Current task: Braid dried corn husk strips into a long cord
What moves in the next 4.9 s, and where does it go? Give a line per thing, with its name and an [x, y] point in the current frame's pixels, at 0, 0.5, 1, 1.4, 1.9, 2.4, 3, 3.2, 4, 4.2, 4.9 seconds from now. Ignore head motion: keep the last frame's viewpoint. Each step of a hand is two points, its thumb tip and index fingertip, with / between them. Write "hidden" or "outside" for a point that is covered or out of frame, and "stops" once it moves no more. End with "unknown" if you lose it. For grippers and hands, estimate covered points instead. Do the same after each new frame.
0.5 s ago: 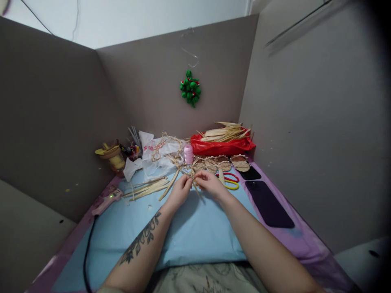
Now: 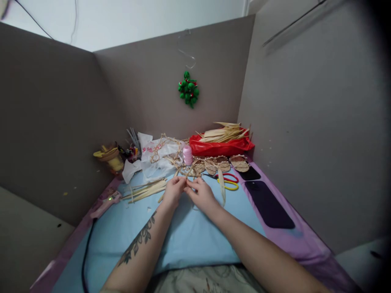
braided corn husk cord: [186, 177] [190, 178] [192, 179] [194, 179] [195, 178] [193, 177] [191, 177] [190, 177] [189, 177] [188, 177] [191, 179]
dried corn husk strip: [222, 184] [222, 184] [222, 184] [222, 184] [222, 184] [222, 184] [222, 184] [222, 184] [227, 189] [226, 184] [184, 202]
left hand: [188, 178]/[188, 183] [192, 179]/[191, 185] [189, 183]/[191, 185] [194, 188]/[198, 187] [188, 184]/[191, 181] [193, 183]/[195, 183] [192, 181]/[190, 188] [191, 180]/[188, 188] [191, 181]/[189, 188] [190, 180]/[188, 187] [197, 184]/[194, 191]
right hand: [186, 187]/[184, 184] [190, 181]/[191, 184] [195, 182]/[194, 184] [195, 180]/[195, 183] [198, 176]/[200, 180] [193, 181]/[194, 183] [194, 181]/[193, 183] [215, 166]/[214, 164] [218, 168]/[221, 172] [222, 164]/[222, 164] [193, 189]/[190, 190]

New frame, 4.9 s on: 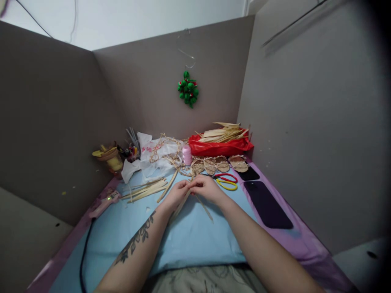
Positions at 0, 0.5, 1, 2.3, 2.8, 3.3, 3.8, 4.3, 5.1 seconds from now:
left hand: [195, 184]/[193, 191] [191, 183]/[189, 189] [192, 183]/[190, 190] [192, 184]/[190, 190] [193, 185]/[191, 189] [189, 182]/[188, 189] [190, 182]/[188, 187] [188, 179]/[188, 185] [188, 183]/[189, 186]
right hand: [191, 189]/[188, 190] [193, 185]/[193, 185] [194, 184]/[190, 184] [195, 185]/[192, 186] [194, 184]/[192, 187] [197, 177]/[195, 176] [189, 188]/[187, 192] [189, 183]/[190, 182] [193, 182]/[193, 185]

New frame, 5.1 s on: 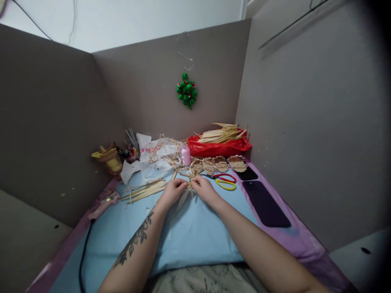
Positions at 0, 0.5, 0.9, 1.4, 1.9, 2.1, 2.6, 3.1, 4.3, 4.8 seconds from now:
braided corn husk cord: [190, 179] [193, 179] [195, 179] [191, 179] [191, 178] [190, 177] [188, 179] [177, 176] [196, 174] [197, 178]
left hand: [188, 183]/[189, 186] [193, 186]/[195, 191] [195, 190]/[199, 189] [194, 187]/[196, 184] [191, 183]/[191, 188] [189, 181]/[188, 187] [190, 182]/[187, 187] [177, 172]/[176, 176] [195, 176]/[196, 182] [195, 182]/[197, 186]
right hand: [192, 182]/[192, 185] [194, 182]/[193, 186] [196, 181]/[196, 183] [192, 183]/[193, 184] [192, 182]/[193, 185] [191, 182]/[193, 184] [187, 188]/[186, 191] [183, 201]/[182, 206] [196, 177]/[197, 182] [198, 178]/[200, 182]

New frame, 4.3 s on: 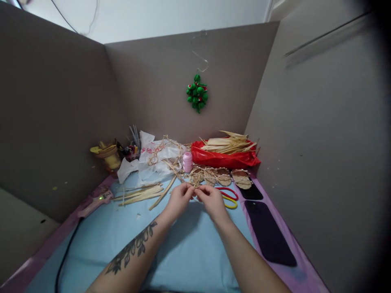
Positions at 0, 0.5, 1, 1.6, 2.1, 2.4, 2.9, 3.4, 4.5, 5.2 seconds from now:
braided corn husk cord: [195, 186] [195, 190] [196, 193] [190, 193] [188, 191] [185, 191] [186, 191] [190, 191] stops
left hand: [194, 188]/[194, 194] [193, 195]/[195, 199] [195, 201]/[198, 197] [189, 196]/[191, 201] [187, 193]/[187, 198] [187, 191]/[186, 197] [188, 192]/[187, 197] [186, 196]/[189, 197] [190, 197]/[191, 191] [189, 196]/[190, 203]
right hand: [195, 189]/[195, 195] [197, 191]/[198, 195] [196, 191]/[199, 197] [191, 195]/[192, 199] [189, 197]/[190, 198] [187, 200]/[182, 196] [187, 196]/[187, 196] [192, 195]/[192, 199] stops

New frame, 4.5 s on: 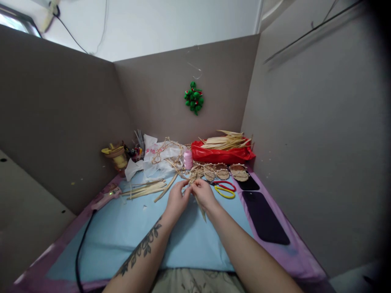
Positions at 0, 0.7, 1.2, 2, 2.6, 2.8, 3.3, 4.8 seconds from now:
braided corn husk cord: [191, 181] [189, 183] [188, 183] [183, 184] [186, 181] [188, 183] stops
left hand: [190, 187]/[191, 183] [189, 187]/[190, 193] [187, 189]/[187, 193] [185, 186]/[184, 189] [188, 184]/[187, 190] [187, 186]/[188, 192] [186, 187]/[187, 190] [191, 186]/[191, 191]
right hand: [191, 186]/[193, 189] [191, 188]/[191, 190] [190, 188]/[190, 190] [185, 192]/[181, 186] [189, 186]/[187, 186] [190, 187]/[191, 191] [191, 187]/[191, 190] [193, 186]/[194, 188]

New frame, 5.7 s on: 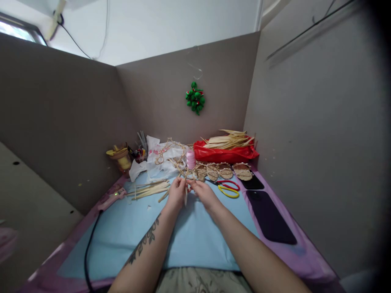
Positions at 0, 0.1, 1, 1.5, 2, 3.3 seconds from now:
braided corn husk cord: [186, 179] [189, 180] [193, 181] [194, 182] [199, 180] [201, 177]
left hand: [188, 178]/[186, 183] [190, 179]/[188, 185] [193, 183]/[191, 188] [193, 185]/[194, 190] [193, 189]/[199, 181] [200, 180]/[201, 185]
right hand: [192, 180]/[187, 183] [194, 179]/[192, 181] [194, 185]/[194, 188] [198, 185]/[195, 186] [201, 181]/[202, 184] [201, 178]/[204, 183]

